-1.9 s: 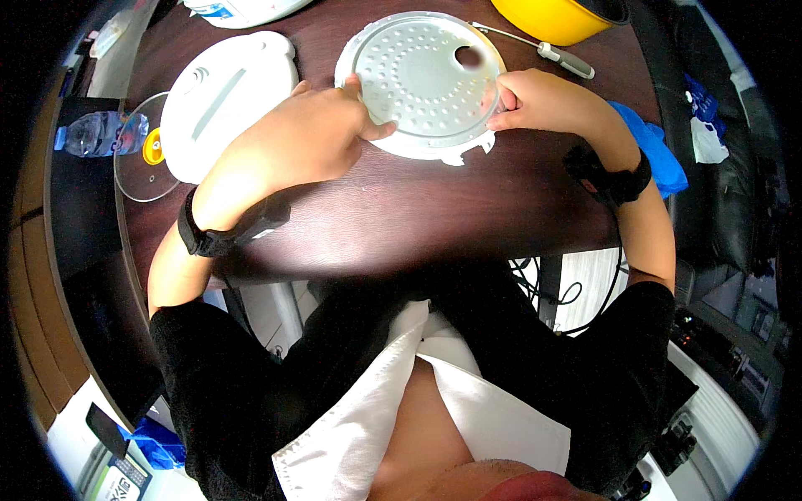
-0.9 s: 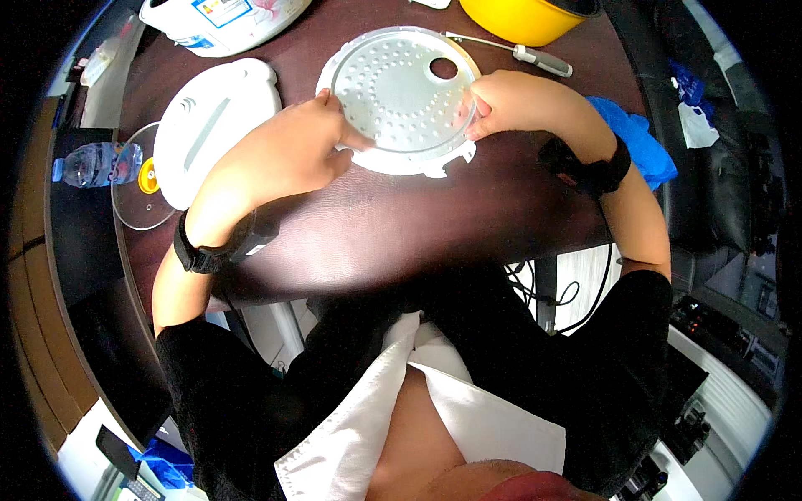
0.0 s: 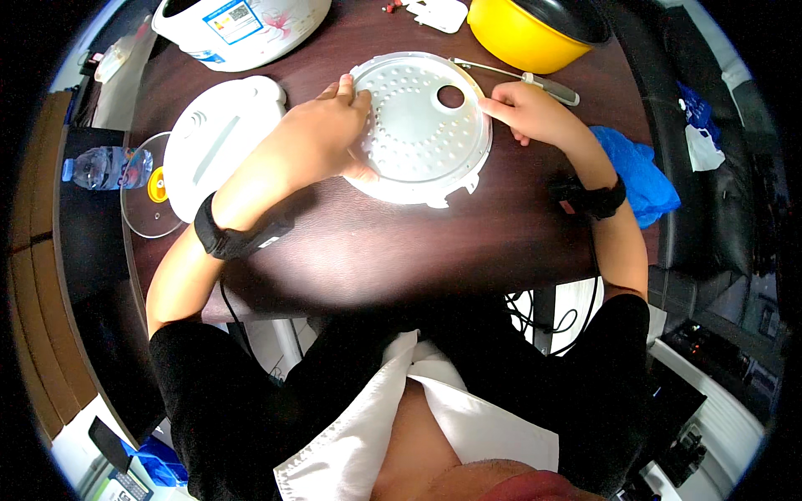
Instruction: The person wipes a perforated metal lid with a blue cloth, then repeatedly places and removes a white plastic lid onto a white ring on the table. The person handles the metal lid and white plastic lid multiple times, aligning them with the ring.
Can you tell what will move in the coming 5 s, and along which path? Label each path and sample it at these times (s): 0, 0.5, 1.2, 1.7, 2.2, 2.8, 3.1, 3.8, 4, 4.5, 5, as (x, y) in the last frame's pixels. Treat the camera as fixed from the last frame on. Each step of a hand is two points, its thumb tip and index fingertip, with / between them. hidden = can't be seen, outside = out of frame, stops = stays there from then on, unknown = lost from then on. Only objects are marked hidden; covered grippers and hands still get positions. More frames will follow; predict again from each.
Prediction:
left hand: (358, 172)/(364, 90) (355, 109)/(341, 83) (348, 103)/(334, 87) (361, 170)/(377, 82) (363, 184)/(380, 82) (366, 184)/(378, 81) (372, 188)/(375, 85) (372, 201)/(375, 94) (373, 201)/(374, 96) stops
right hand: (474, 106)/(500, 122) (462, 102)/(486, 118) (460, 104)/(485, 120) (458, 106)/(482, 119) (461, 110)/(482, 118) (470, 116)/(492, 123) (472, 108)/(493, 121) (469, 65)/(474, 59) (466, 61)/(477, 58) (467, 59)/(478, 58) (474, 66)/(484, 63)

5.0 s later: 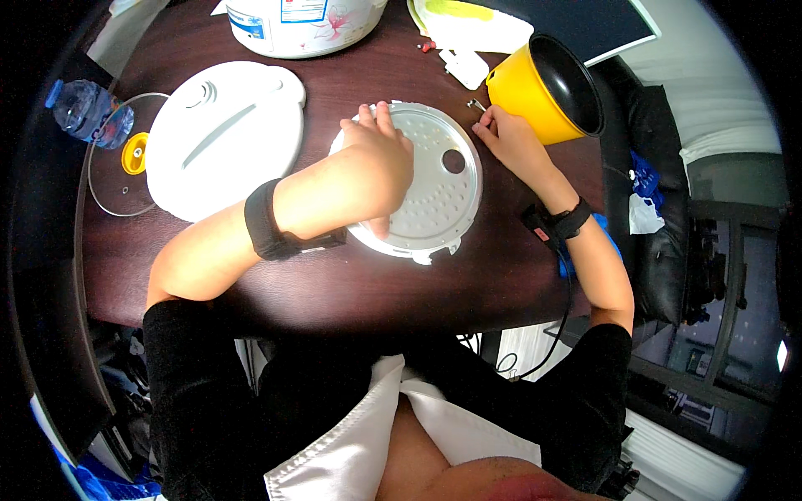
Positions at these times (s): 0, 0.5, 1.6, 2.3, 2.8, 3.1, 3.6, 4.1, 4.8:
left hand: (369, 233)/(391, 131) (368, 230)/(392, 129) (367, 229)/(425, 140) (369, 227)/(424, 139) (368, 224)/(425, 138) (368, 225)/(424, 138) (369, 227)/(426, 137) (369, 227)/(426, 138) (381, 218)/(419, 138)
right hand: (477, 126)/(486, 126) (480, 143)/(484, 147) (482, 154)/(482, 154) (483, 152)/(483, 147) (482, 155)/(489, 156) (480, 156)/(485, 154) (479, 150)/(481, 152) (480, 150)/(483, 154) (478, 149)/(484, 163)

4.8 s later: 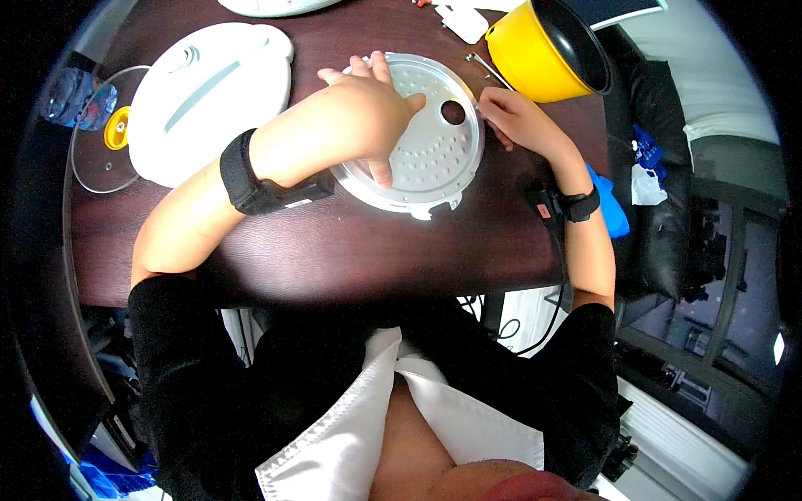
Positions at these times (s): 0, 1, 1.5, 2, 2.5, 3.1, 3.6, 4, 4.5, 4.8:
perforated metal lid: (412, 127) (393, 120) (393, 117) (410, 112) (424, 83) (430, 65) (448, 74) (450, 75) (454, 77) (457, 78)
white plastic ring: (407, 133) (385, 129) (385, 125) (400, 117) (413, 84) (419, 62) (437, 68) (441, 69) (445, 72) (448, 73)
small metal screw: (477, 105) hidden hidden (483, 101) (496, 75) (497, 61) stops
left hand: (376, 175)/(415, 92) (375, 69)/(355, 57) (378, 49)/(366, 40) (413, 46)/(399, 21) (433, 15)/outside (429, 4)/outside (440, 11)/outside (444, 15)/outside stops
right hand: (479, 105)/(485, 119) (469, 99)/(469, 117) (470, 98)/(469, 115) (487, 101)/(483, 113) (501, 78)/(493, 83) (498, 65)/(497, 61) (501, 69)/(503, 73) (505, 71)/(512, 72) stops

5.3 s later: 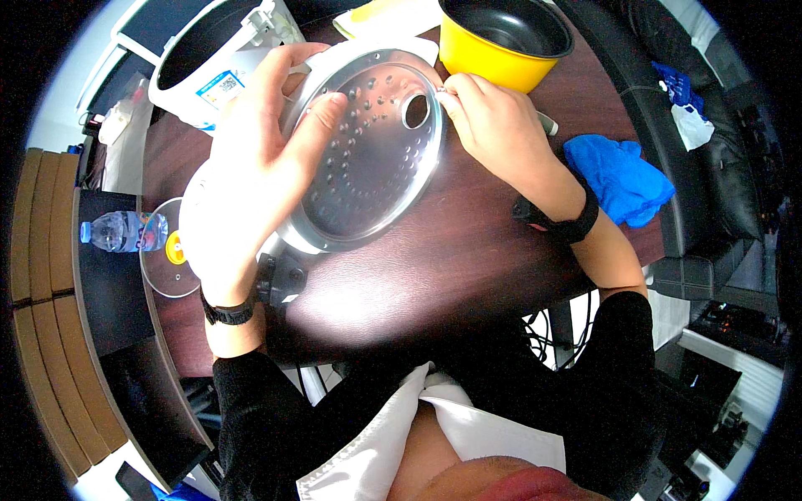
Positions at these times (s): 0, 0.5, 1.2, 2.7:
perforated metal lid: (366, 144) (370, 147) (366, 147) (395, 122)
white plastic ring: (361, 143) (365, 146) (361, 146) (390, 116)
right hand: (442, 96)/(454, 95) (445, 91)/(447, 94) (445, 95)/(457, 93) (471, 57)/(458, 48)

